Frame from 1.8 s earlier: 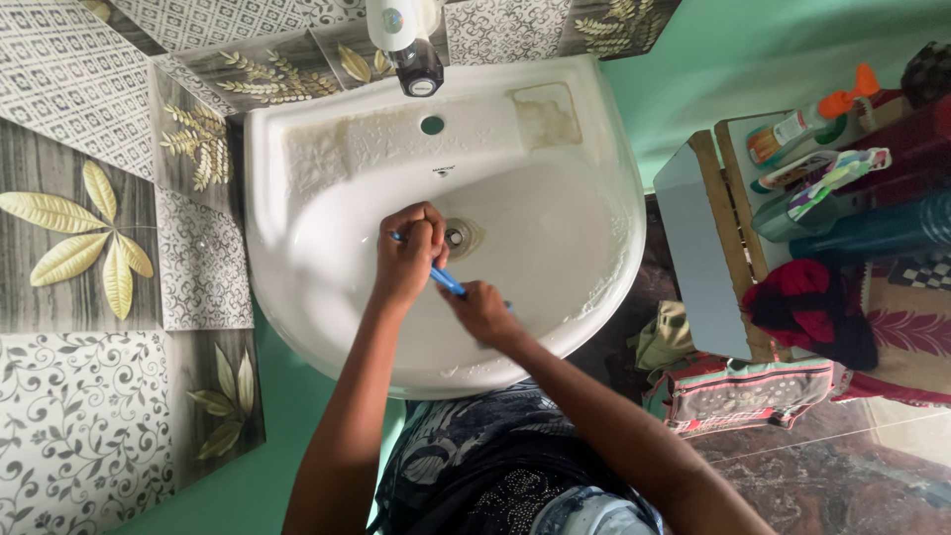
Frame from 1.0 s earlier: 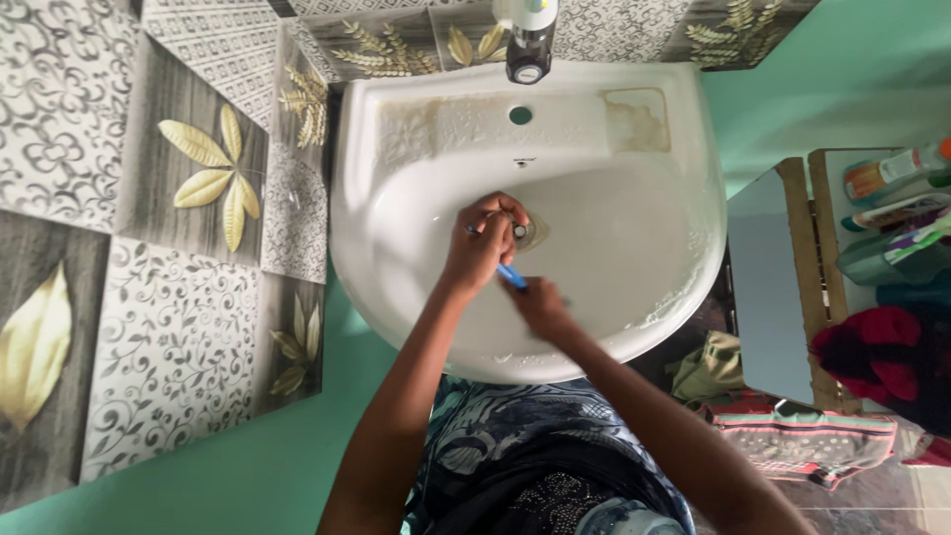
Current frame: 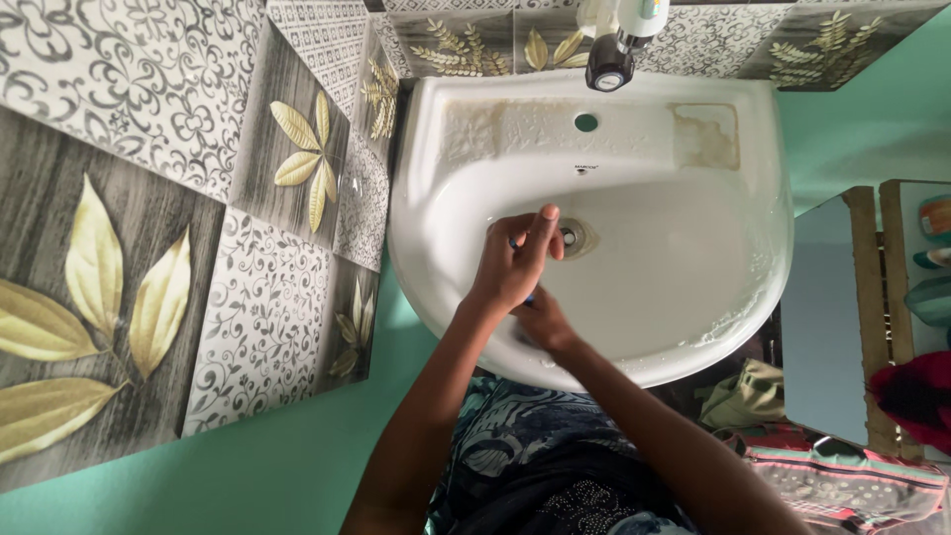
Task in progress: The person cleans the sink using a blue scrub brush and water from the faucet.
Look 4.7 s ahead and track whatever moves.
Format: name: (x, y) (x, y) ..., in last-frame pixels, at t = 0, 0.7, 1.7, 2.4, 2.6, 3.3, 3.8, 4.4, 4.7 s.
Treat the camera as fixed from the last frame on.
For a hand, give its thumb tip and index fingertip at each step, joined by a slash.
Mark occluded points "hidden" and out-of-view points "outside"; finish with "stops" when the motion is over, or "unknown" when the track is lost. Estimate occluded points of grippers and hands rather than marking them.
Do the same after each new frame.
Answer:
blue scrub brush: (529, 299) (520, 294) (481, 293) (446, 300) (431, 272) (408, 252) (404, 286) (397, 332) (385, 306)
left hand: (552, 210)/(551, 257) (541, 210)/(538, 254) (571, 281)/(561, 303) (537, 345)/(507, 369) (480, 324)/(480, 346) (392, 305)/(417, 332) (379, 334)/(399, 366) (310, 323)/(356, 359) (336, 318)/(368, 359)
right hand: (508, 302)/(512, 281) (500, 296)/(505, 268) (550, 295)/(512, 299) (404, 296)/(431, 304) (395, 276)/(429, 283) (376, 253)/(411, 263) (371, 285)/(407, 300) (386, 345)/(389, 347) (361, 310)/(375, 315)

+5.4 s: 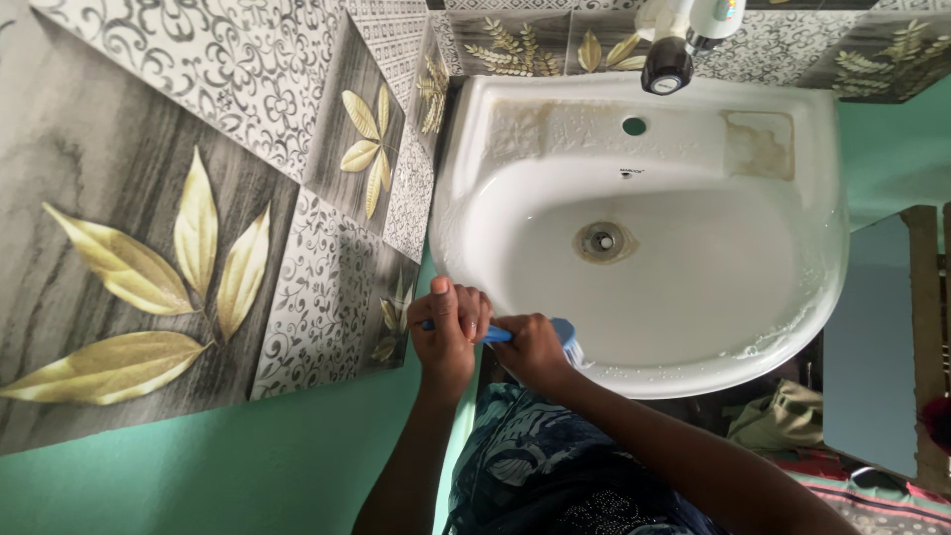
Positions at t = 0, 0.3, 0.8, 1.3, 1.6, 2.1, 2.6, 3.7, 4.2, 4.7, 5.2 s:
blue scrub brush: (501, 334) (492, 319) (576, 332) (575, 336) (591, 333) (605, 326) (611, 325) (654, 325) (589, 338) (695, 328) (664, 330)
left hand: (437, 280)/(458, 329) (472, 292)/(482, 339) (554, 276)/(546, 330) (557, 282)/(546, 338) (579, 283)/(566, 337) (578, 270)/(565, 318) (603, 275)/(568, 325) (627, 273)/(593, 311) (612, 276)/(575, 328) (669, 288)/(641, 336) (697, 270)/(646, 319)
right hand: (490, 337)/(490, 346) (472, 319)/(483, 326) (555, 326)/(555, 333) (555, 331)/(551, 335) (570, 329)/(565, 322) (583, 324)/(586, 324) (581, 332)/(583, 328) (638, 307)/(635, 314) (549, 332)/(550, 343) (683, 302)/(684, 321) (636, 331)/(634, 322)

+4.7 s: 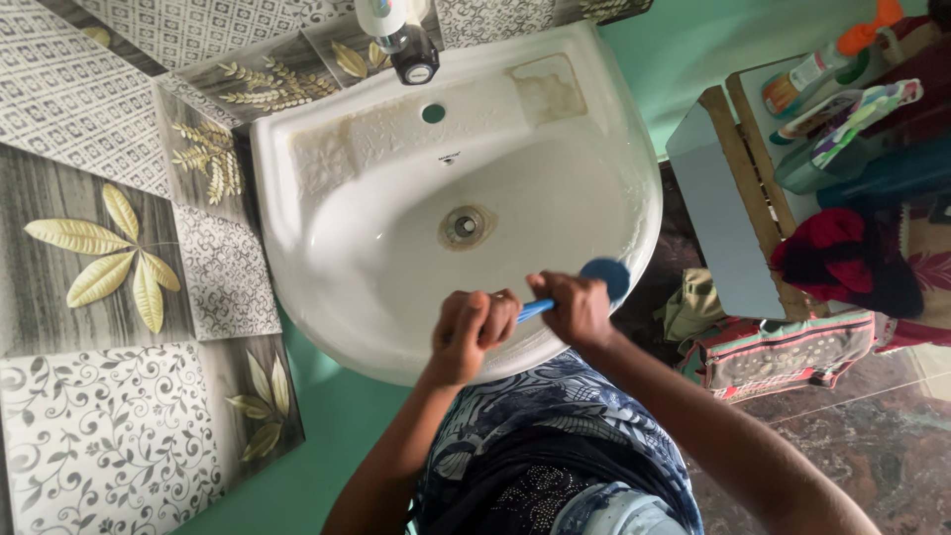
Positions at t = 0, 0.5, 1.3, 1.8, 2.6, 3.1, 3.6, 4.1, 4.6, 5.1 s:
blue scrub brush: (541, 305) (510, 323) (588, 289) (614, 243) (615, 229) (613, 234) (620, 230) (617, 199) (586, 186) (514, 166)
left hand: (474, 295)/(480, 345) (477, 276)/(464, 336) (592, 264)/(550, 305) (617, 255)/(588, 279) (616, 230)/(590, 265) (609, 200)/(579, 250) (608, 198)/(579, 250) (622, 206)/(604, 244) (588, 199)/(566, 234) (514, 168)/(503, 214)
right hand: (535, 276)/(545, 291) (505, 321)/(501, 314) (566, 266)/(569, 268) (595, 208)/(599, 235) (595, 189)/(598, 210) (598, 199)/(602, 226) (606, 193)/(606, 222) (599, 155)/(599, 175) (559, 146)/(574, 173) (478, 144)/(502, 161)

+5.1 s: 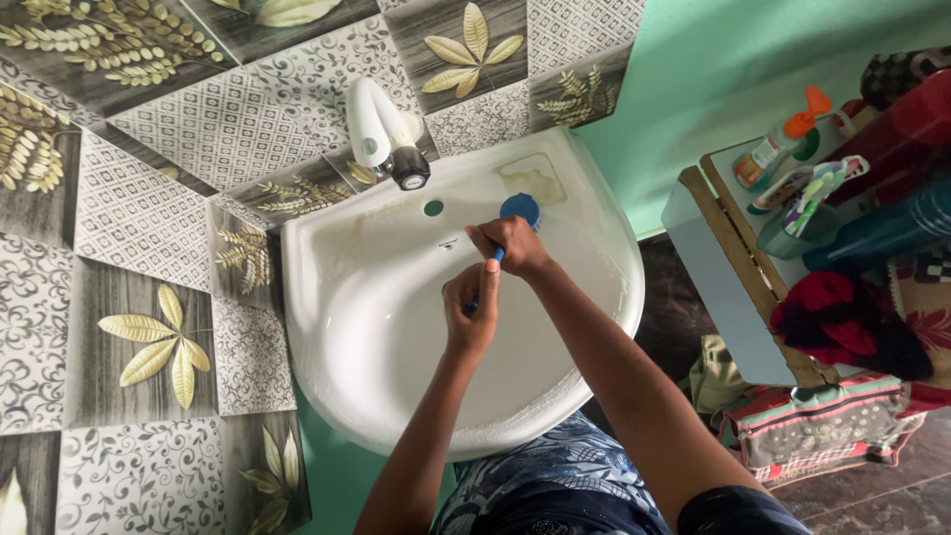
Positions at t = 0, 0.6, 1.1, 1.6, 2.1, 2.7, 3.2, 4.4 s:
blue scrub brush: (499, 254) (533, 230) (491, 204) (533, 189) (511, 206) (502, 212) (482, 225) (481, 240)
left hand: (493, 262)/(488, 299) (528, 237)/(515, 270) (486, 206)/(483, 244) (520, 185)/(514, 222) (511, 179)/(497, 226) (490, 201)/(481, 244) (455, 214)/(454, 257) (436, 232)/(442, 272)
right hand: (471, 233)/(493, 246) (506, 211)/(528, 226) (459, 192)/(485, 209) (506, 173)/(528, 191) (484, 194)/(504, 211) (476, 198)/(497, 218) (458, 208)/(478, 225) (466, 220)/(483, 234)

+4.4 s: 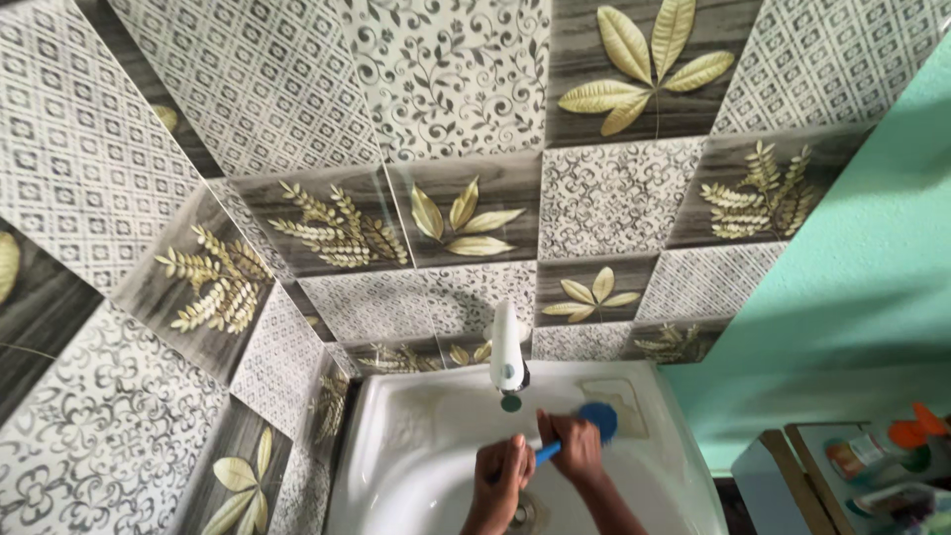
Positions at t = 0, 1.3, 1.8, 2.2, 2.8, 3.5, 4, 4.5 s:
blue scrub brush: (554, 447) (562, 416) (562, 418) (564, 418) (562, 420) (563, 419) (566, 403) (580, 401)
left hand: (518, 438)/(513, 478) (528, 411)/(531, 448) (542, 413)/(537, 452) (545, 413)/(539, 449) (543, 418)/(537, 455) (545, 413)/(537, 451) (553, 395)/(544, 431) (575, 392)/(559, 428)
right hand: (539, 415)/(553, 433) (545, 389)/(562, 408) (545, 389)/(556, 405) (546, 384)/(559, 402) (543, 390)/(558, 410) (542, 387)/(559, 411) (546, 376)/(561, 397) (559, 376)/(571, 392)

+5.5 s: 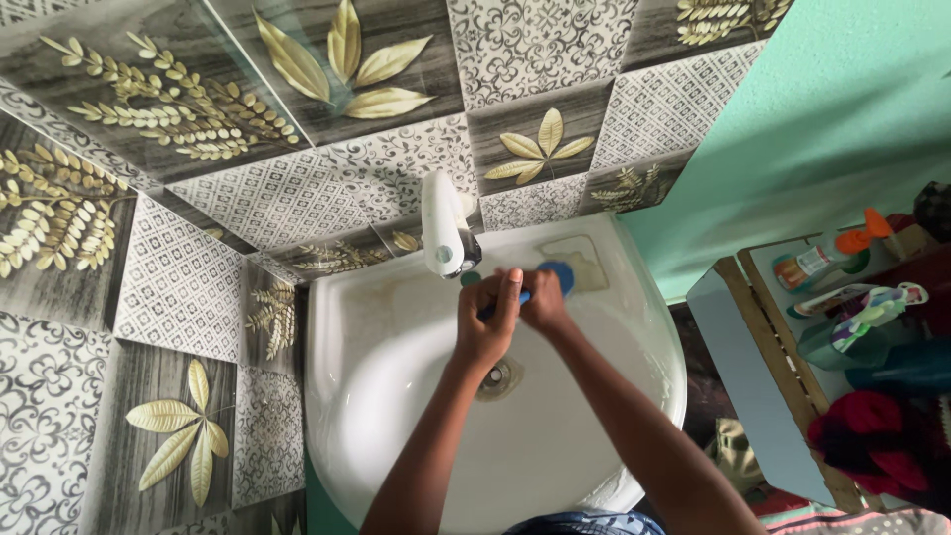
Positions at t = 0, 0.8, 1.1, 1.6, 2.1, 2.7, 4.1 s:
blue scrub brush: (523, 296) (533, 298) (525, 307) (531, 298) (502, 324) (454, 325) (410, 345)
left hand: (516, 276)/(509, 313) (569, 349)/(551, 360) (582, 378)/(566, 361) (517, 339)/(497, 319) (505, 341)/(503, 337) (464, 327)/(465, 332) (427, 344)/(432, 349)
right hand: (502, 276)/(514, 290) (544, 305)/(518, 312) (542, 314)/(526, 311) (537, 297)/(529, 305) (506, 333)/(509, 323) (457, 327)/(458, 312) (423, 342)/(423, 343)

